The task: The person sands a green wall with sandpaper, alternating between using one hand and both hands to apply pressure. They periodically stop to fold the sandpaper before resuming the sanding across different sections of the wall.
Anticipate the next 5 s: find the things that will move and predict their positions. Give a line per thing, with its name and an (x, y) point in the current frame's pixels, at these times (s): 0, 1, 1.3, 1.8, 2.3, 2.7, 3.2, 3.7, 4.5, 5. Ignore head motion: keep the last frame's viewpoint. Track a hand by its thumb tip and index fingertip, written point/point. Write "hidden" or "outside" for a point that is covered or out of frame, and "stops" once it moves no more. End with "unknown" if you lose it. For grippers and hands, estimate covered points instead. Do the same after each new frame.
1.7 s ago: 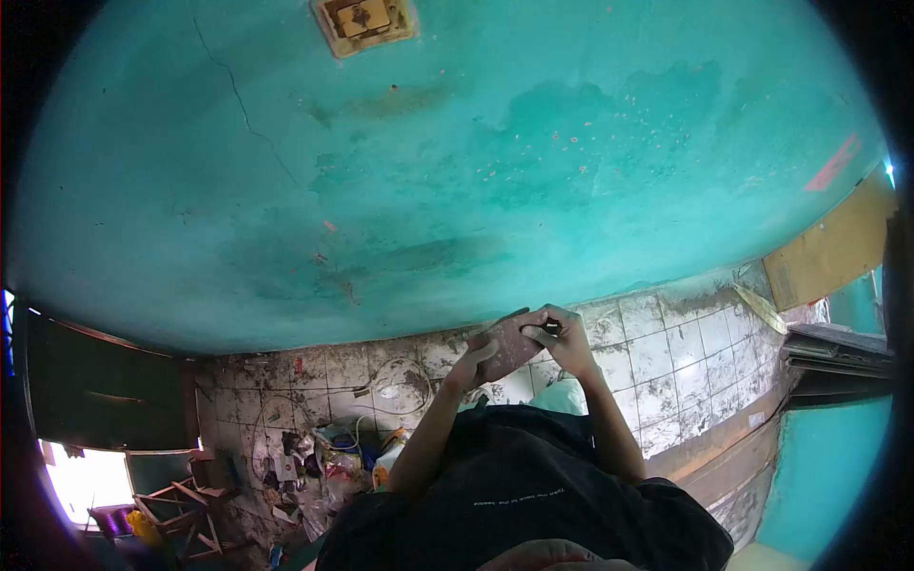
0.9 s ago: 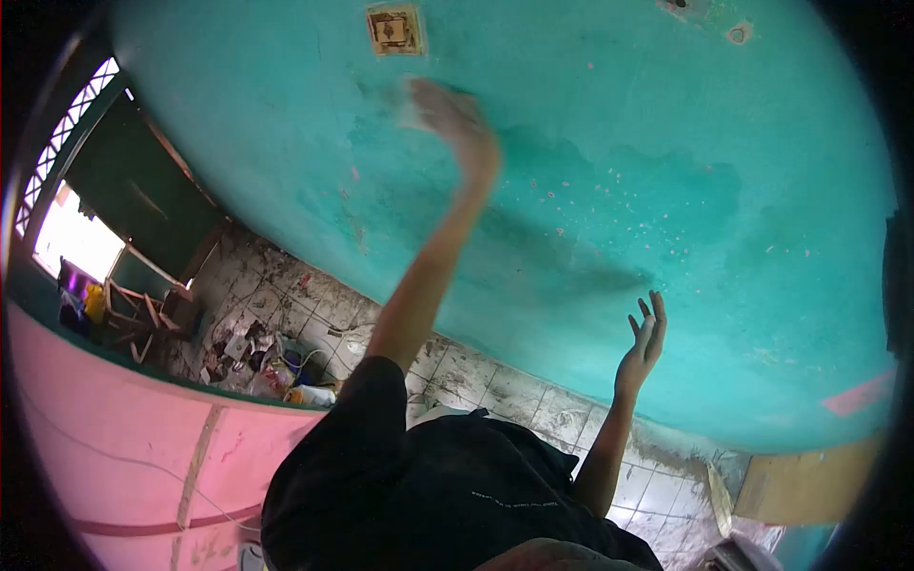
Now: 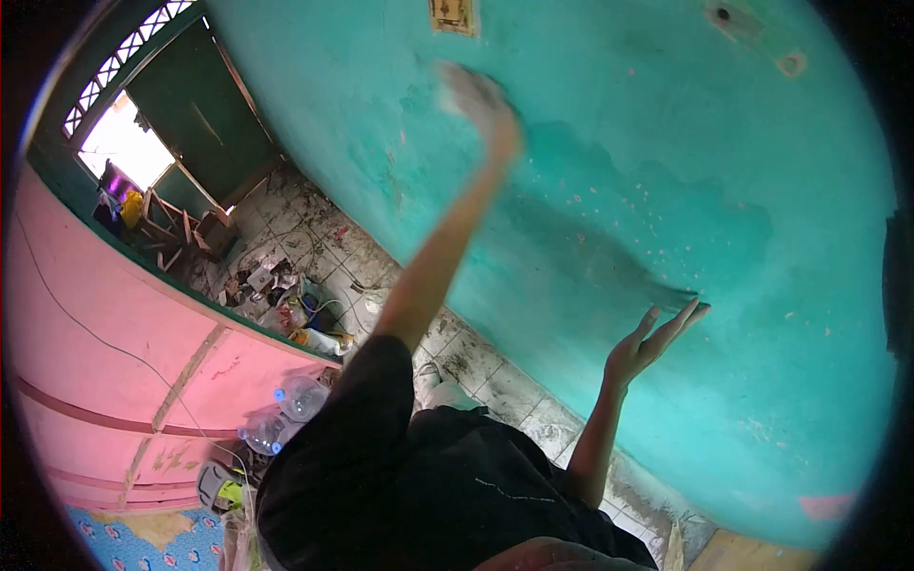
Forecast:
folded sandpaper sheet: (456, 90) (473, 97) (448, 90) (457, 89) (399, 62) (415, 68) (383, 62) (398, 66) (394, 61) (419, 76)
left hand: (486, 81)/(453, 65) (520, 93)/(477, 72) (488, 84)/(445, 69) (492, 72)/(451, 65) (414, 36)/(389, 45) (440, 50)/(409, 48) (400, 37)/(396, 47) (419, 48)/(392, 47) (419, 32)/(389, 39) (440, 46)/(409, 53)
right hand: (658, 307)/(699, 295) (619, 242)/(674, 251) (615, 245)/(671, 250) (606, 247)/(660, 248) (604, 249)/(658, 247) (593, 229)/(649, 228) (590, 239)/(645, 235) (585, 228)/(644, 235) (583, 247)/(637, 235) (582, 259)/(635, 235)

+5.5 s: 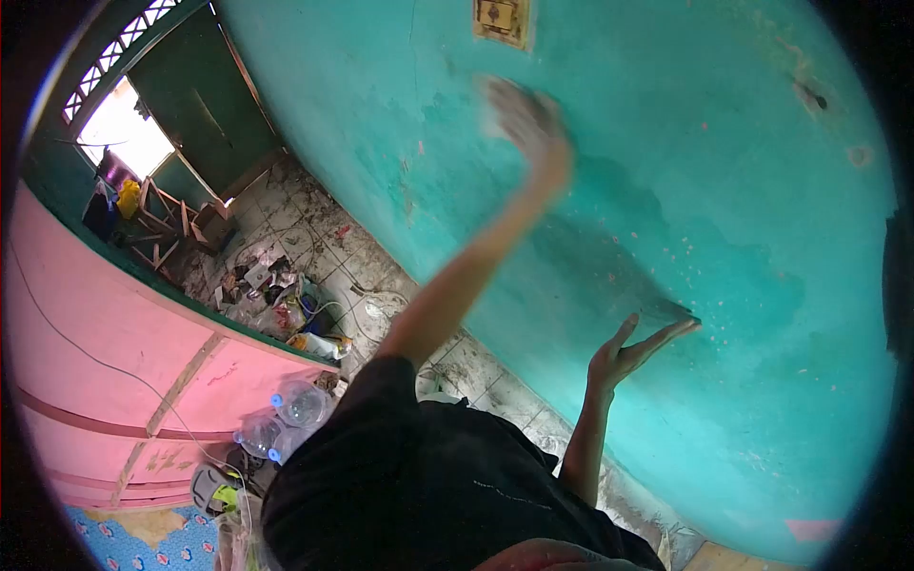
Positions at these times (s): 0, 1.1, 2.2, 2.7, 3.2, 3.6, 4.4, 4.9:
folded sandpaper sheet: (498, 110) (403, 59) (476, 104) (416, 57) (467, 102) (471, 104) (450, 115) (445, 109)
left hand: (549, 91)/(499, 76) (424, 35)/(400, 46) (500, 92)/(466, 73) (451, 59)/(425, 40) (511, 111)/(479, 83) (497, 111)/(469, 76) (480, 138)/(469, 100) (480, 132)/(465, 99)
right hand: (638, 315)/(692, 320) (635, 288)/(687, 286) (627, 280)/(675, 278) (609, 276)/(658, 267) unknown

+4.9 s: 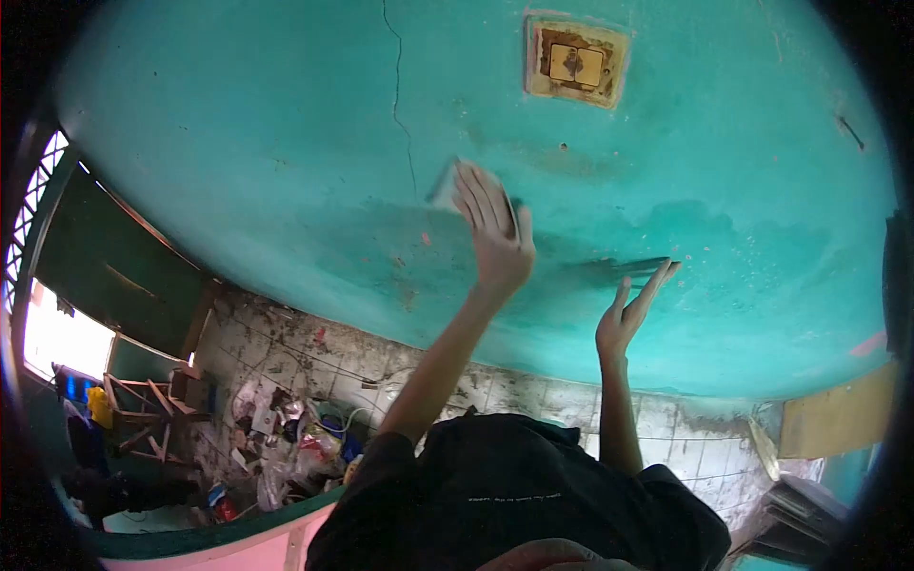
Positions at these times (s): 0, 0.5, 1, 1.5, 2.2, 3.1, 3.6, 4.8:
folded sandpaper sheet: (460, 190) (477, 208) (476, 178) (383, 152) (559, 176) (406, 144) (398, 156) (466, 163)
left hand: (522, 205)/(476, 167) (535, 204)/(479, 179) (522, 153)/(456, 148) (398, 104)/(352, 125) (597, 125)/(518, 135) (424, 96)/(372, 107) (415, 111)/(366, 122) (496, 117)/(429, 132)
right hand: (631, 277)/(671, 260) (662, 288)/(698, 270) (696, 293)/(730, 274) (744, 299)/(774, 279) (745, 291)/(771, 270) (743, 288)/(769, 266) (739, 286)/(767, 265) (751, 286)/(777, 267)

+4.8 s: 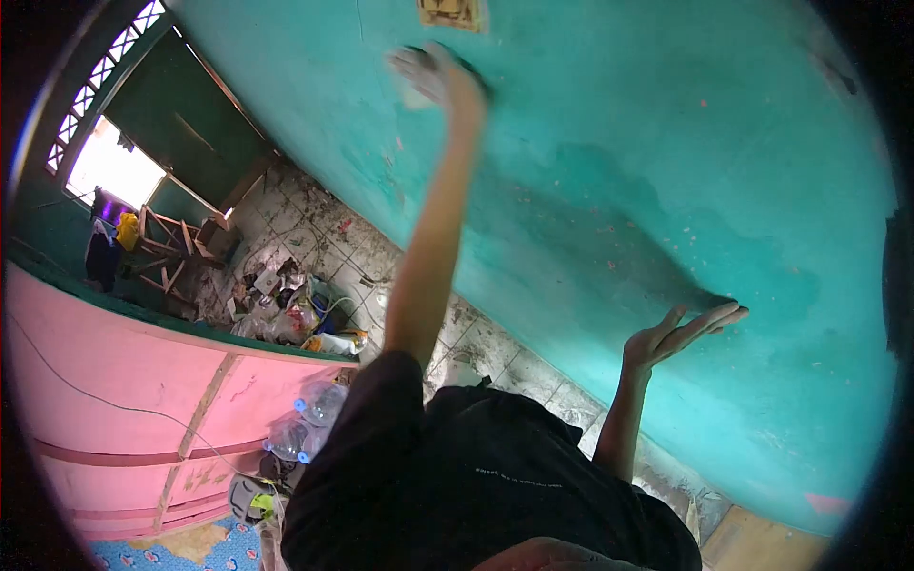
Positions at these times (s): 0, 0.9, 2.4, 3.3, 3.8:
folded sandpaper sheet: (413, 81) (489, 103) (409, 82) (414, 82) (411, 266)
left hand: (436, 48)/(395, 56) (526, 71)/(468, 71) (423, 46)/(393, 56) (450, 68)/(408, 56) (408, 257)/(416, 252)
right hand: (687, 304)/(736, 304) (717, 356)/(758, 351) (698, 350)/(739, 346) (600, 270)/(651, 258) (430, 267)/(446, 246)

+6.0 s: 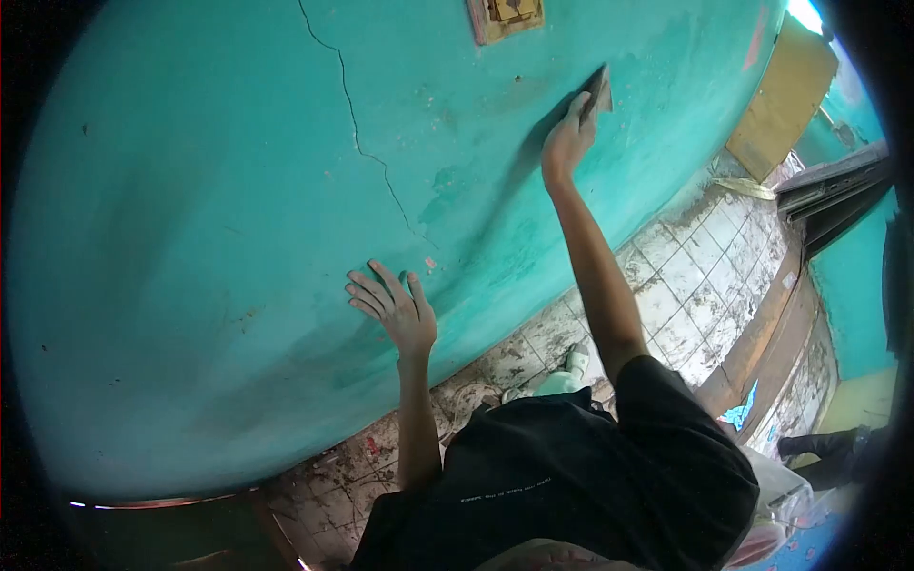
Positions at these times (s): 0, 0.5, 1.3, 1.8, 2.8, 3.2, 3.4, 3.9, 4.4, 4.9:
folded sandpaper sheet: (598, 94) (469, 157) (460, 167) (549, 101) (594, 85) (613, 81) (433, 193) (553, 85) (586, 91) (486, 146)
right hand: (510, 123)/(518, 106) (526, 132)/(527, 107) (480, 191)/(455, 151) (527, 128)/(524, 111) (563, 98)/(575, 81) (535, 123)/(541, 95) (469, 208)/(438, 179) (507, 137)/(493, 94) (555, 101)/(586, 68) (468, 157)/(487, 113)

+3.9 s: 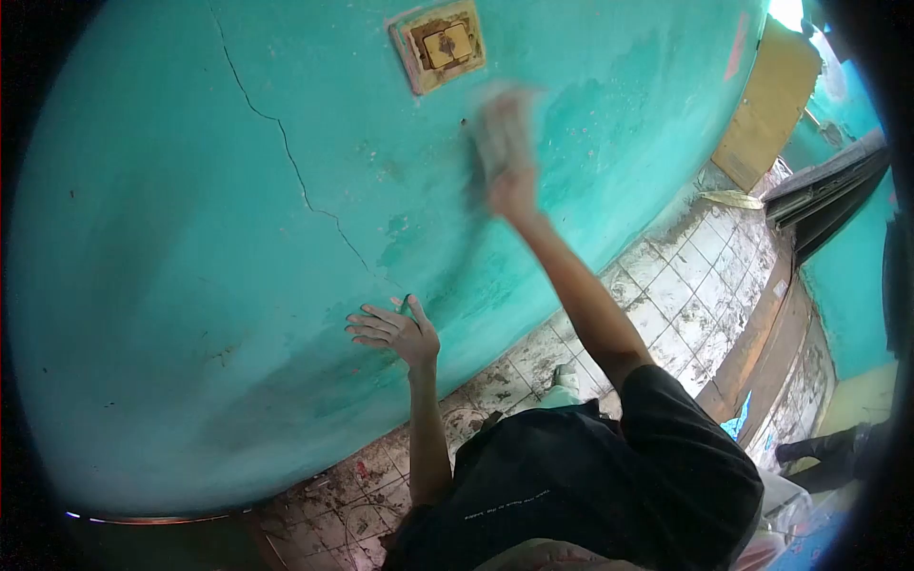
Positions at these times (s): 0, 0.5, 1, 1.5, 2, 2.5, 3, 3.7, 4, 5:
folded sandpaper sheet: (506, 121) (540, 125) (439, 189) (568, 105) (584, 149) (554, 165) (498, 203) (614, 94) (647, 84) (510, 108)
left hand: (413, 297)/(359, 307) (419, 299)/(366, 304) (410, 319)/(371, 310) (404, 338)/(368, 324) (400, 344)/(360, 336) (461, 304)/(423, 287) (477, 278)/(439, 266) (505, 265)/(468, 257) (502, 279)/(470, 266) (485, 268)/(448, 253)
right hand: (462, 177)/(444, 136) (508, 138)/(539, 101) (423, 200)/(440, 155) (524, 110)/(548, 83) (565, 136)/(592, 128) (519, 170)/(551, 151) (493, 233)/(480, 195) (585, 101)/(600, 80) (622, 76)/(640, 66) (528, 96)/(519, 54)

